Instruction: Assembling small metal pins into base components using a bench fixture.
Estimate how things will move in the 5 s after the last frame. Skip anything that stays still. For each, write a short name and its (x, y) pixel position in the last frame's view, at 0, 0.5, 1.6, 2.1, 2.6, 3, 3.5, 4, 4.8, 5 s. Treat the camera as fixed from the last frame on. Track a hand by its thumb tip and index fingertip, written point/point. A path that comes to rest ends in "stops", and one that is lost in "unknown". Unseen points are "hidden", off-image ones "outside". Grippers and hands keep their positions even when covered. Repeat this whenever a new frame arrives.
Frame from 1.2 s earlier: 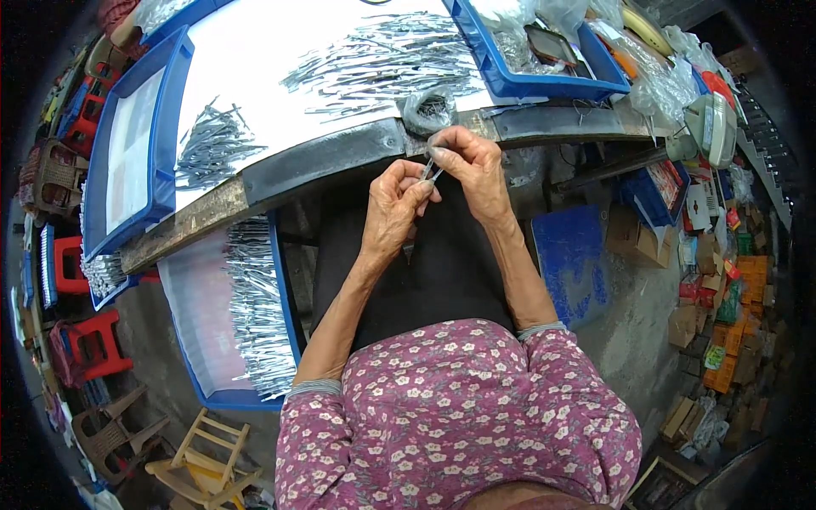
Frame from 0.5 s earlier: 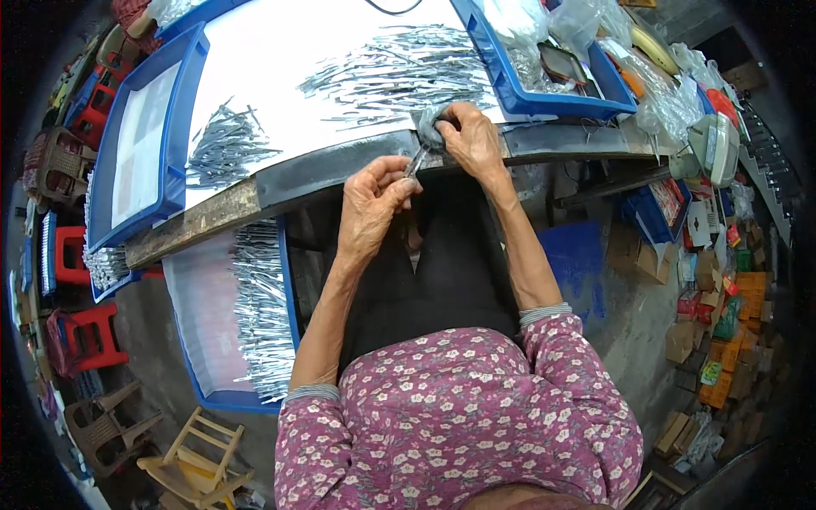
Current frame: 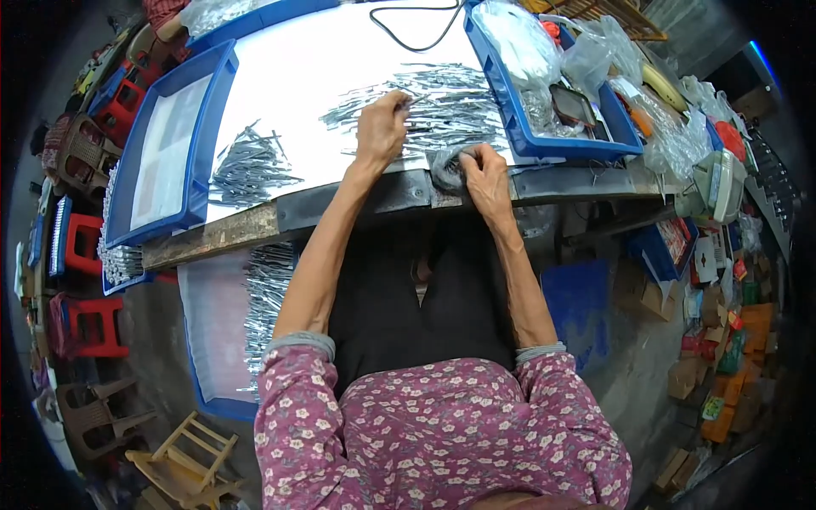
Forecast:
thin silver metal strip: hidden hidden (301, 120) (422, 187) (437, 204) (436, 207) (429, 212) (396, 134) hidden hidden
left hand: (402, 110)/(407, 99) (420, 96)/(427, 91) (297, 123)/(298, 120) (413, 191)/(420, 188) (427, 209)/(433, 208) (427, 213)/(434, 213) (425, 217)/(428, 217) (394, 141)/(395, 135) (411, 110)/(426, 96) (328, 120)/(330, 112)
right hand: (465, 154)/(467, 157) (471, 153)/(470, 158) (478, 157)/(478, 154) (457, 169)/(455, 162) (457, 180)/(453, 177) (449, 186)/(448, 183) (467, 173)/(463, 172) (467, 160)/(466, 153) stops

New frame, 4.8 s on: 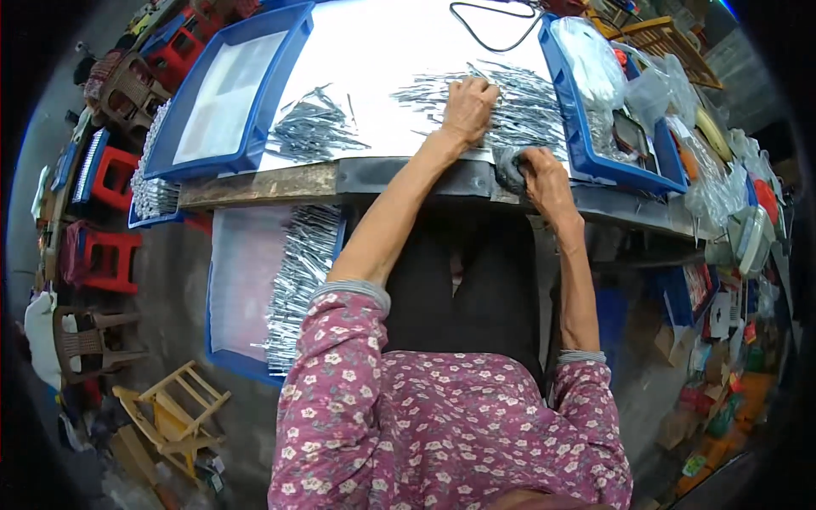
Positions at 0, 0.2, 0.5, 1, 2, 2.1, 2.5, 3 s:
thin silver metal strip: hidden hidden hidden (386, 123) (512, 168) (514, 170) (515, 181) (514, 185)
left hand: (481, 105)/(498, 95) (399, 98)/(403, 90) (349, 119)/(354, 111) (382, 120)/(385, 117) (515, 160)/(514, 160) (516, 165)/(517, 165) (512, 186)/(513, 183) unknown
right hand: (528, 166)/(526, 159) (525, 164)/(525, 159) (525, 162)/(527, 158) (527, 158)/(524, 157) (514, 180)/(515, 176) (516, 183)/(516, 180) (540, 168)/(529, 167) (534, 170)/(524, 169)

